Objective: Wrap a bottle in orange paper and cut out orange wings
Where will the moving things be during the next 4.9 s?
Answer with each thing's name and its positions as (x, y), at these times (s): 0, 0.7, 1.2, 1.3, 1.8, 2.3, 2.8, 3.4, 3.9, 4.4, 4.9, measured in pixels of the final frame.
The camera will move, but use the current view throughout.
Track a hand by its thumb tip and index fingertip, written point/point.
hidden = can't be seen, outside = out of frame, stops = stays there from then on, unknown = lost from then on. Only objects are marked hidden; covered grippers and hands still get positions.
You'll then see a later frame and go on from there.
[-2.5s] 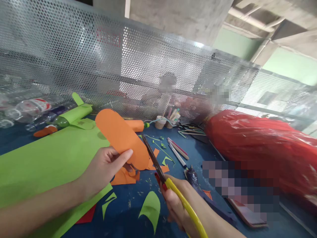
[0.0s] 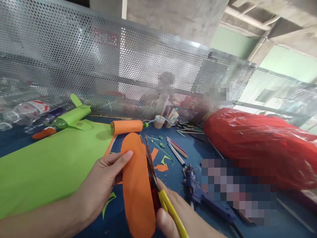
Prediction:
scissors with yellow and red handles: (157, 186) (157, 185) (157, 183) (157, 183) (157, 182) (157, 183) (158, 184) (158, 182) (161, 165) (156, 166) (156, 166)
right hand: (154, 212)/(143, 199) (153, 207)/(150, 199) (155, 198)/(153, 199) (155, 197)/(154, 199) (159, 204)/(146, 195) unknown

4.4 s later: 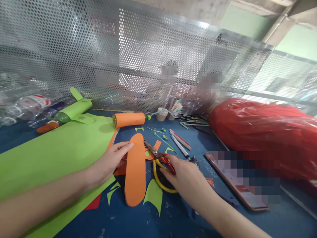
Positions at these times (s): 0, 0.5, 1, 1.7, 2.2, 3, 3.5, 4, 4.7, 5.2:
orange paper wing with rounded ends: (136, 168) (139, 174) (147, 164) (148, 165) (148, 166) (146, 184) (146, 163) (148, 156) (136, 174) (143, 165)
left hand: (137, 143)/(140, 147) (139, 147)/(141, 149) (142, 153)/(148, 156) (149, 178)/(154, 164) (149, 175)/(155, 162) (143, 156)/(142, 145) (138, 153)/(138, 144) (132, 139)/(136, 140) (135, 143)/(136, 145) (137, 147)/(141, 149)
right hand: (165, 167)/(165, 161) (155, 179)/(142, 169) (153, 168)/(158, 176) (155, 167)/(161, 176) (155, 168)/(161, 176) (166, 185)/(156, 189) (164, 161)/(158, 155) (166, 157)/(162, 150) (160, 189)/(141, 186) (151, 178)/(153, 181)

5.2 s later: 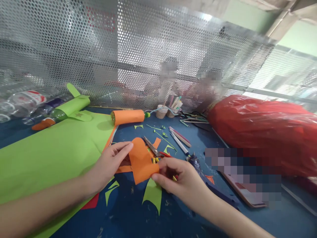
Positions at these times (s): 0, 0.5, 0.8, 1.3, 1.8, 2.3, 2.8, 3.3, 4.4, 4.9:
orange paper wing with rounded ends: (142, 163) (143, 164) (143, 165) (139, 163) (137, 160) (138, 157) (130, 137) (123, 127) stops
scissors with yellow and red handles: (158, 155) (158, 155) (158, 155) (158, 155) (159, 156) (160, 146) (161, 158) (158, 166) stops
left hand: (137, 144)/(140, 147) (141, 155)/(144, 147) (141, 153)/(146, 148) (141, 155)/(140, 151) (140, 152)/(140, 151) (140, 151)/(139, 147) (132, 130)/(134, 129) (125, 121)/(129, 117) stops
right hand: (150, 176)/(153, 179) (152, 177)/(147, 178) (155, 175)/(146, 173) (162, 168)/(152, 160) (162, 164)/(167, 165) (162, 152)/(163, 157) (162, 183)/(153, 171) (171, 195)/(150, 180) (166, 201)/(157, 192) (162, 192)/(164, 193)

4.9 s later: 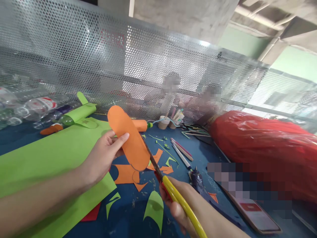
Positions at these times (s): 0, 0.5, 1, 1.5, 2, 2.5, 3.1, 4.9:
orange paper wing with rounded ends: (129, 138) (129, 137) (131, 141) (136, 147) (137, 152) (138, 153) (138, 153) (147, 173)
scissors with yellow and red handles: (162, 178) (162, 176) (165, 180) (165, 182) (164, 182) (163, 182) (163, 181) (166, 184)
left hand: (131, 134)/(134, 130) (130, 132)/(133, 131) (136, 139)/(135, 135) (141, 147)/(141, 142) (143, 150)/(142, 145) (144, 150)/(142, 145) (143, 149)/(141, 143) (148, 154)/(153, 163)
right hand: (167, 207)/(167, 209) (164, 199)/(167, 203) (172, 212)/(170, 210) (172, 217)/(152, 194) (171, 217)/(156, 202) (169, 209)/(165, 207) (167, 203)/(167, 207) (172, 205)/(165, 223)

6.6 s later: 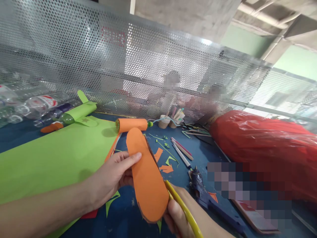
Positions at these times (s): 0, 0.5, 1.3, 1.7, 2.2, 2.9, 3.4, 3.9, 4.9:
orange paper wing with rounded ends: (147, 173) (146, 172) (147, 170) (141, 171) (143, 173) (143, 173) (145, 178) stops
left hand: (145, 152)/(147, 161) (145, 154)/(149, 156) (143, 152)/(147, 158) (144, 156)/(145, 157) (144, 154)/(147, 159) (145, 153)/(148, 159) (145, 155)/(150, 164) (148, 160)/(147, 172) (147, 161)/(146, 172)
right hand: (166, 201)/(157, 210) (166, 196)/(150, 203) (155, 195)/(146, 202) (161, 199)/(157, 214) (161, 198)/(160, 212) (156, 199)/(155, 206) (165, 201)/(158, 211) (170, 200)/(144, 192) (161, 195)/(155, 205)

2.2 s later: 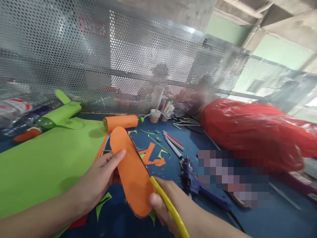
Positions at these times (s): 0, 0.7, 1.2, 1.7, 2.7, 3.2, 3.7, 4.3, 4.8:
orange paper wing with rounded ends: (133, 171) (132, 171) (134, 175) (137, 178) (136, 177) (129, 164) (137, 156) (133, 185) (124, 145)
scissors with yellow and red handles: (151, 178) (151, 177) (152, 180) (153, 179) (153, 177) (164, 159) (176, 150) (179, 150) (156, 169)
left hand: (132, 151)/(136, 155) (132, 150)/(137, 155) (133, 152)/(139, 161) (136, 156)/(137, 169) (136, 157)/(136, 169) (131, 153)/(133, 154) (124, 149)/(123, 147) (140, 172)/(138, 172) (126, 142)/(129, 141)
right hand: (149, 195)/(152, 206) (144, 195)/(148, 201) (152, 197)/(148, 206) (157, 196)/(134, 190) (149, 190)/(147, 200) (143, 185)/(155, 176) (161, 163)/(165, 159) (161, 153)/(164, 157) (159, 170)/(153, 190)

